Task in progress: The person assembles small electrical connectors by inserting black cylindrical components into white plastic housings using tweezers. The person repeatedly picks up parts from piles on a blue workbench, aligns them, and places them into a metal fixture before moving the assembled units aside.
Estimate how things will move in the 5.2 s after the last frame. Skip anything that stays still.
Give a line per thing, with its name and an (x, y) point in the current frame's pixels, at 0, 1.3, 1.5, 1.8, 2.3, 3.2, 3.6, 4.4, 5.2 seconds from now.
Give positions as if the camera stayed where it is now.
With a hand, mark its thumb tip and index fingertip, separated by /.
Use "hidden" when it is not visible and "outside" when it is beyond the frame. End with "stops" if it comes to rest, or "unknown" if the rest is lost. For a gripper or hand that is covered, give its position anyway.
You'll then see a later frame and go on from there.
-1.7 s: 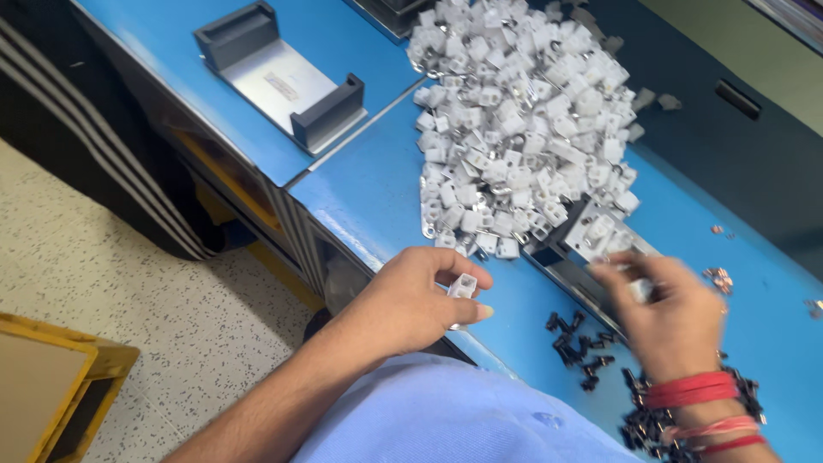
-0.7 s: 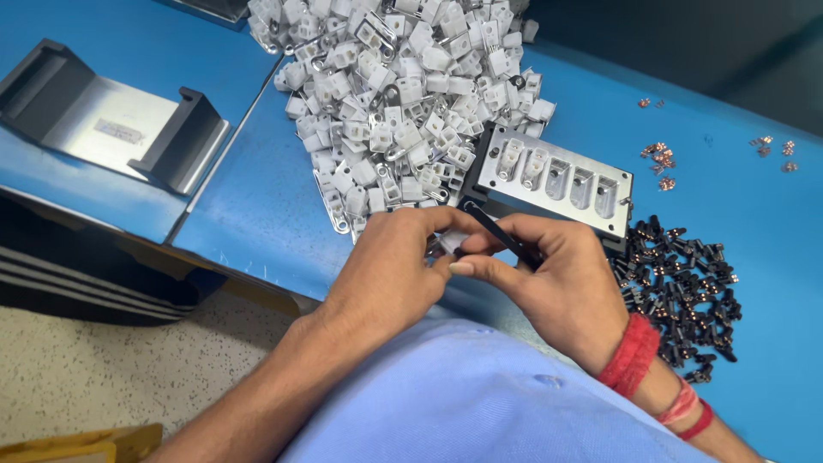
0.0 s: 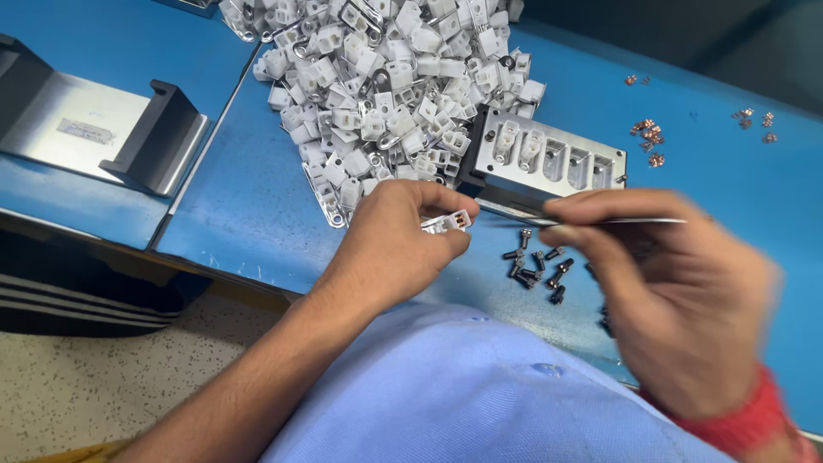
black tweezers: (579, 220) (609, 186) (548, 250) (520, 248) (529, 224) (565, 232) (540, 242) (618, 170) (566, 225)
white plastic housing with metal tab: (447, 224) (554, 158) stops
white plastic housing with metal tab: hidden (406, 225) (422, 231) (445, 244) (447, 236) (455, 229) (453, 242) (581, 168) (580, 166)
left hand: (460, 235)/(466, 215) (430, 246)/(410, 220) (453, 236)/(433, 223) (472, 257)/(461, 223) (462, 247)/(466, 210) (466, 250)/(472, 224) (461, 265)/(477, 232) (413, 194)/(412, 152) (457, 191)/(455, 165)
right hand: (567, 226)/(566, 203) (557, 193)/(578, 178) (511, 259)/(531, 247) (489, 263)/(506, 249) (479, 251)/(495, 228) (544, 237)/(547, 217) (509, 243)/(508, 226) (580, 182)/(604, 154) (520, 241)/(522, 219)

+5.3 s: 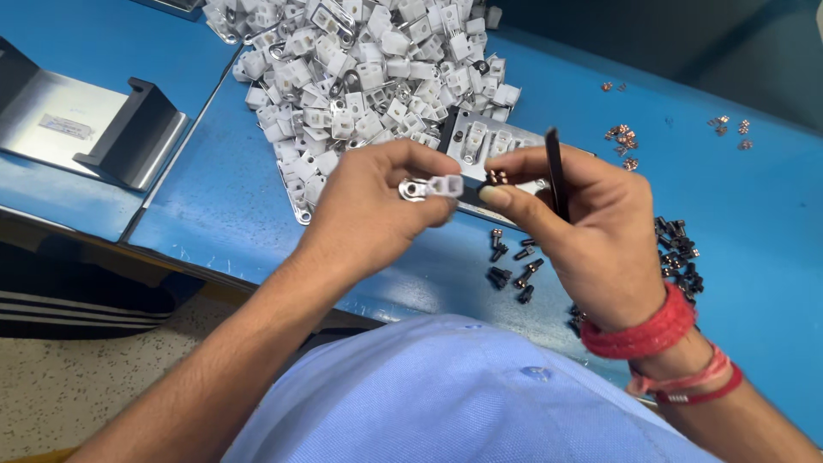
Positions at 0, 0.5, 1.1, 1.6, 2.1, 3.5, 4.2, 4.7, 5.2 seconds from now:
black tweezers: (558, 177) (491, 232) (525, 202) (616, 200) (605, 209) (481, 169) (620, 162) (645, 161) (538, 139)
five-slot metal fixture: (517, 148) (517, 148) (517, 148) (517, 148) (517, 148) (517, 148) (517, 148) (514, 173) (42, 95)
white plastic housing with metal tab: (527, 155) (527, 155) (527, 155) (527, 155) (527, 155) (527, 155) (527, 155) (522, 168) (3, 71)
white plastic housing with metal tab: (553, 163) (553, 163) (553, 163) (553, 163) (553, 163) (553, 163) (553, 163) (545, 177) (35, 81)
white plastic housing with metal tab: (433, 188) (437, 196) (440, 204) (484, 207) (476, 211) (418, 196) (574, 179) (561, 188) (73, 96)
small black cylindrical component: (496, 177) (470, 186) (444, 195) (492, 202) (500, 206) hidden hidden hidden hidden
left hand: (449, 204)/(453, 175) (456, 191)/(465, 196) (434, 183)/(460, 195) (481, 192)/(504, 193) (490, 225)/(498, 207) (427, 202)/(445, 183) (508, 233)/(505, 235) (499, 169)/(504, 174) outside/(22, 82)
right hand: (502, 203)/(501, 178) (472, 236)/(472, 226) (492, 203)/(493, 178) (583, 207)/(585, 180) (572, 218)/(567, 189) (445, 174)/(437, 145) (559, 201)/(585, 173) (597, 173)/(606, 161) (496, 143)/(501, 142)

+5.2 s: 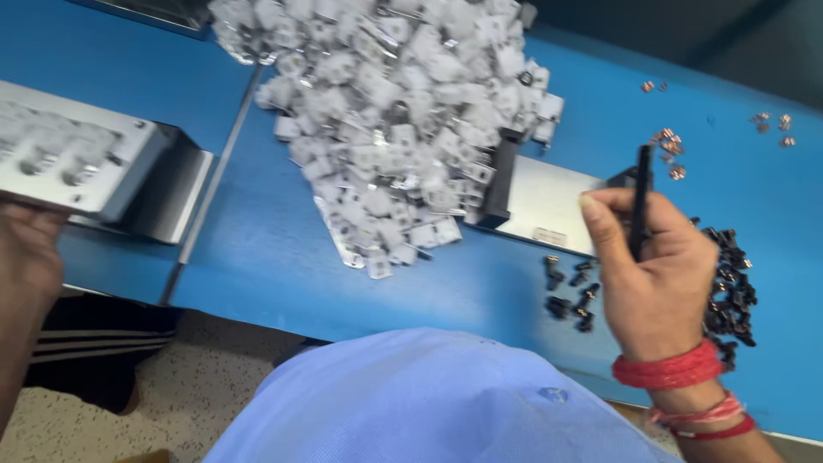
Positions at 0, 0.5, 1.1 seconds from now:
black tweezers: (640, 203) (482, 243) (645, 320)
five-slot metal fixture: (45, 148) (102, 160) (102, 160)
white plastic housing with metal tab: (6, 138) (30, 142) hidden
white plastic housing with metal tab: (44, 145) (75, 154) hidden
white plastic housing with metal tab: (86, 154) (128, 161) (128, 161)
left hand: outside/(27, 145) (6, 166)/(23, 183) (428, 128)/(418, 86)
right hand: (589, 206)/(590, 200) (463, 259)/(451, 254) (600, 327)/(602, 323)

